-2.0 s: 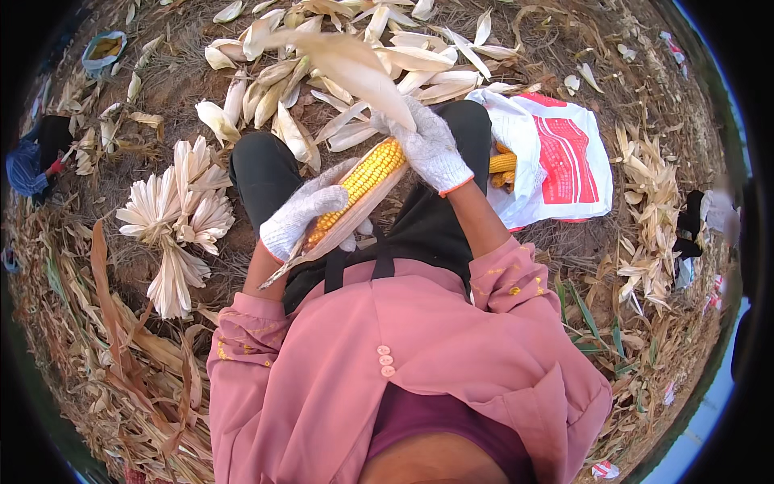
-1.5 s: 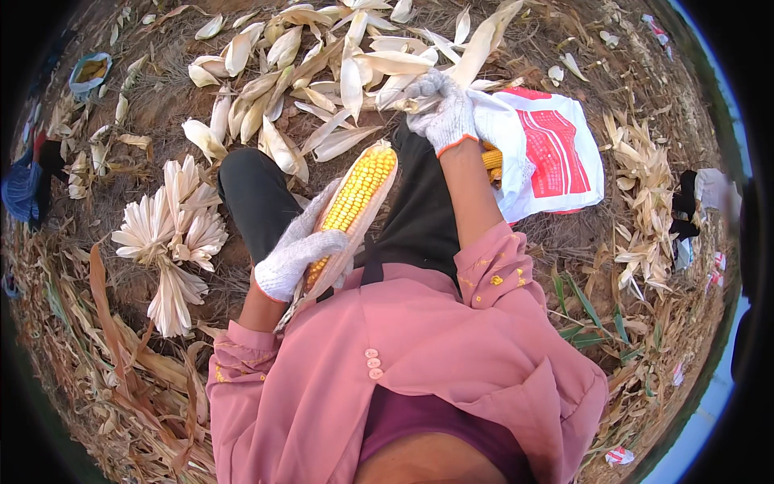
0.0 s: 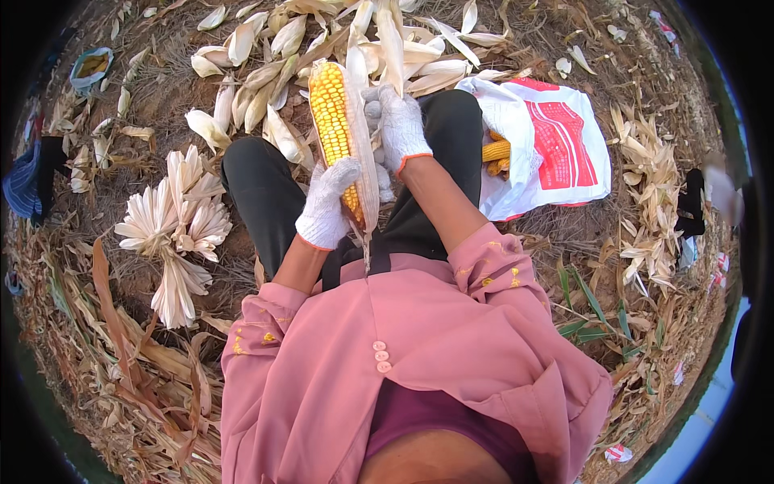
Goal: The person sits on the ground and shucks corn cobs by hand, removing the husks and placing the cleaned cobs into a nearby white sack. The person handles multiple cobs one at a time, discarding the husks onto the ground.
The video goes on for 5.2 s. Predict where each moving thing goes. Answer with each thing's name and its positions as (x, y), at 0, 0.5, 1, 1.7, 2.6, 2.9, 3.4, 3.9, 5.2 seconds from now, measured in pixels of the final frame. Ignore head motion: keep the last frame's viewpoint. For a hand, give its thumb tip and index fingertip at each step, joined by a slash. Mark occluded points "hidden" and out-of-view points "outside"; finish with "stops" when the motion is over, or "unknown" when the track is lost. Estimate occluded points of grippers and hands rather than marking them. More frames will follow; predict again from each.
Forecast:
yellow corn cob: (334, 131) (320, 129) (309, 126) (298, 136) (321, 163) (307, 160) (329, 170) (352, 130) (400, 112)
long pale husk leaf: (391, 46) (472, 24) (486, 283) hidden hidden hidden hidden hidden hidden
cluster of inner husks: (362, 151) (343, 154) (333, 137) (319, 134) (385, 62) (398, 50) (398, 50) (398, 50) hidden
left hand: (350, 163)/(362, 144) (329, 150)/(343, 140) (309, 127)/(334, 120) (285, 130)/(311, 118) (313, 144)/(332, 145) (290, 142)/(325, 136) (322, 152)/(345, 149) (347, 140)/(333, 114) (344, 142)/(362, 116)
right hand: (380, 86)/(371, 93) (472, 44)/(468, 43) (489, 300)/(498, 296) (351, 189)/(352, 178) (443, 45)/(440, 43) (437, 37)/(434, 48) (328, 121)/(322, 132) (350, 87)/(347, 88) (443, 55)/(410, 59)

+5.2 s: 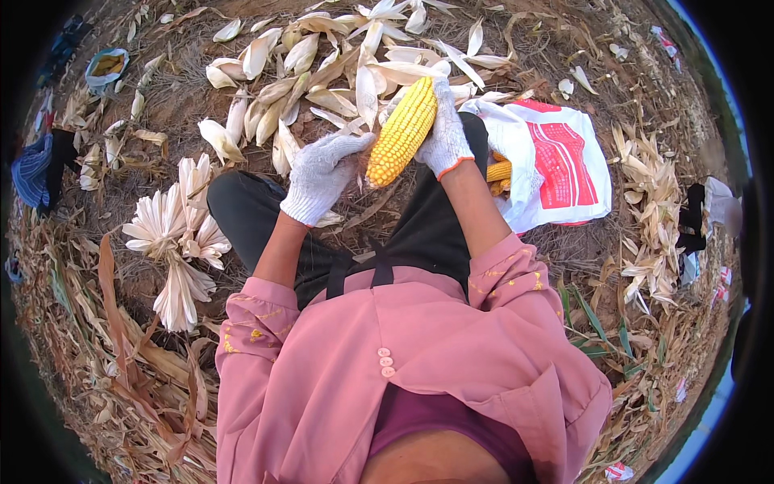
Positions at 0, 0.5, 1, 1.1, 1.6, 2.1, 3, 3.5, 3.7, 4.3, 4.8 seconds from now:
yellow corn cob: (403, 132) (469, 100) (464, 143) (453, 169) (478, 179) hidden hidden hidden hidden hidden hidden
corn ear in pale husk: (236, 116) (236, 116) (236, 116) (236, 116) (236, 116) (236, 116) (236, 116) (236, 116) (236, 116) (238, 118) (215, 83)
left hand: (350, 159)/(367, 134) (340, 176)/(345, 167) (347, 221)/(346, 202) (347, 225)/(346, 207) (350, 212)/(348, 198) (348, 179)/(354, 175) (304, 148)/(303, 140) (258, 123)/(254, 119) (250, 125)/(243, 123) (243, 137)/(228, 134) (219, 94)/(218, 92)
right hand: (444, 77)/(414, 81) (474, 81)/(453, 70) (475, 135)/(468, 126) (468, 157)/(456, 153) (488, 168)/(483, 170) (473, 126)/(469, 121) (388, 67)/(385, 68) (386, 64)/(380, 48) (364, 67)/(365, 62) (338, 103)/(330, 92) (336, 108)/(328, 97)

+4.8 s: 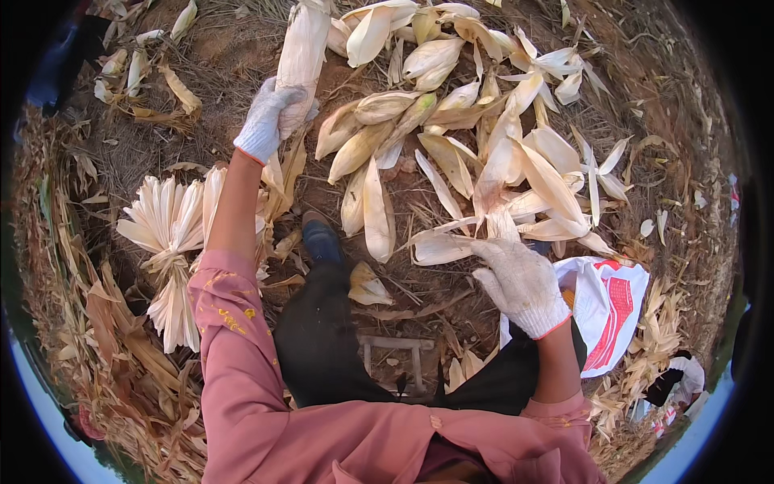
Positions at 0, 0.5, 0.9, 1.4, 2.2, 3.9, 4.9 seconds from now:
corn ear in pale husk: (301, 63) (395, 144) (514, 162) (544, 182) (554, 198) (413, 136) (440, 227)
bunch of outer husk leaves: hidden hidden hidden hidden hidden (539, 209) (602, 130)
left hand: (302, 93)/(300, 80) (386, 178)/(382, 170) (496, 258)/(486, 179) (514, 198)/(527, 201) (540, 252)/(519, 185) (399, 114)/(421, 114) (461, 182)/(515, 190)
right hand: (484, 273)/(483, 246) (485, 262)/(485, 240) (542, 210)/(532, 170) (543, 220)/(548, 167) (596, 202)/(597, 197) (627, 214)/(623, 193) (620, 185)/(601, 166)

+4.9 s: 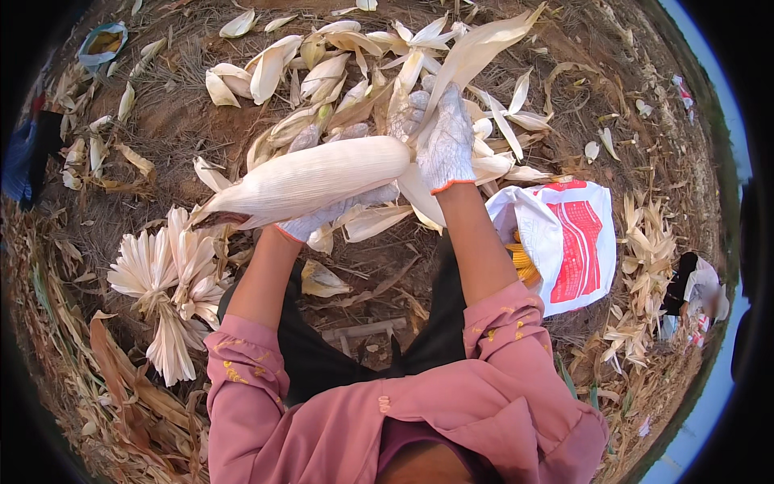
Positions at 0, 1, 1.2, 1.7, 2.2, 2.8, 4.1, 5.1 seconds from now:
corn ear in pale husk: (312, 179) (372, 227) (386, 240) (377, 247) (359, 184) (458, 137) (405, 135) (340, 139)
bunch of outer husk leaves: (466, 67) (401, 81) (430, 86) (478, 107) (471, 145) stops
left hand: (307, 139)/(356, 130) (399, 215)/(394, 158) (420, 217)/(404, 164) (402, 217)/(379, 174) (331, 124)/(322, 118) (287, 105)/(300, 104) (381, 79)/(399, 81) (331, 110)/(327, 102)
right hand: (453, 86)/(431, 82) (421, 104)/(410, 98) (427, 97)/(425, 94) (484, 97)/(504, 102) (353, 202)/(357, 176) (471, 117)/(449, 112) (431, 133)/(411, 134) (361, 149)/(364, 121)

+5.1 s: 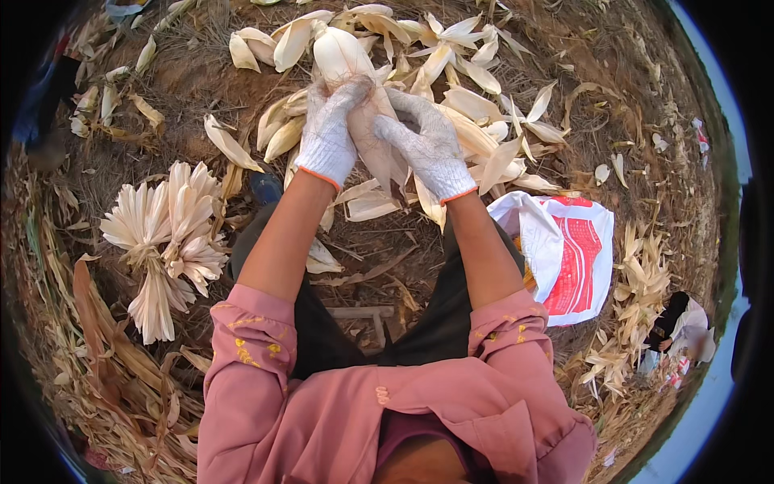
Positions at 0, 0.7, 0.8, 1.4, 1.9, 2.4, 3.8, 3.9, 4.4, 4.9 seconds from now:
corn ear in pale husk: (362, 109) (360, 120) (362, 118) (352, 121) (371, 118) (382, 140) (375, 138) (373, 141) (380, 139) (397, 141)
left hand: (358, 78)/(354, 72) (336, 85)/(346, 80) (342, 83)/(352, 81) (324, 80)/(336, 75) (359, 87)/(347, 67) (368, 129)/(370, 117) (344, 117)/(382, 130) (334, 120)/(371, 126) (340, 119)/(373, 122) (364, 132)/(384, 129)
right hand: (381, 121)/(389, 97) (394, 134)/(387, 108) (395, 134)/(389, 102) (388, 143)/(372, 115) (401, 134)/(396, 133) (396, 144)/(397, 143) (375, 169)/(382, 106) (373, 169)/(376, 111) (388, 148)/(378, 117) (404, 135)/(391, 126)

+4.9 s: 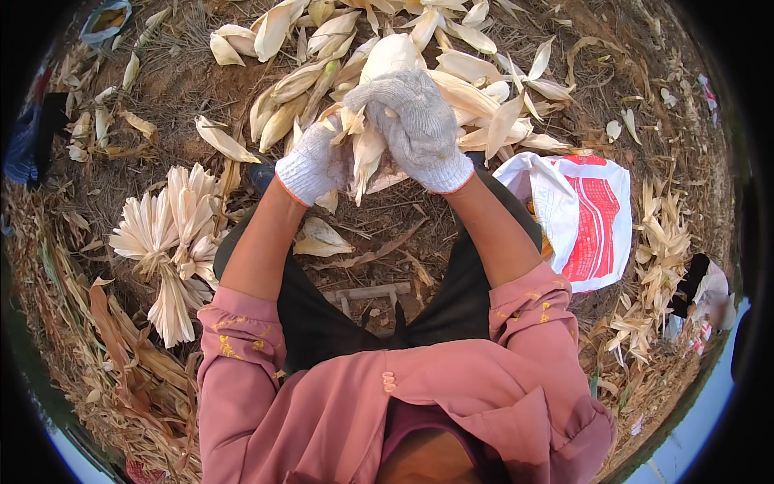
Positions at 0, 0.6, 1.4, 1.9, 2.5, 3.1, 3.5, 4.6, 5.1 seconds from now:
corn ear in pale husk: (377, 111) (381, 139) (335, 138) (322, 162) (379, 265) (369, 293) (385, 303) (384, 254) (422, 308)
pointed pale husk leaf: hidden hidden (468, 121) (488, 127) (517, 150) hidden hidden hidden hidden
broad pale husk leaf: hidden (418, 41) (472, 41) outside (471, 65) (574, 253) (556, 334) (473, 370) (498, 418)
left hand: (343, 108)/(365, 102) (377, 124)/(394, 121) (301, 159)/(325, 163) (284, 198)/(341, 183) (353, 303)/(381, 271) (381, 332)/(368, 286) (394, 340)/(381, 291) (378, 303)/(380, 277) (400, 325)/(377, 279)
right hand: (379, 104)/(363, 96) (414, 77)/(409, 58) (625, 115)/(616, 107) (412, 147)/(414, 134) (476, 137)/(470, 149) (439, 244)/(426, 159) (449, 215)/(431, 189) (483, 359)/(496, 349) (468, 295)/(478, 259)

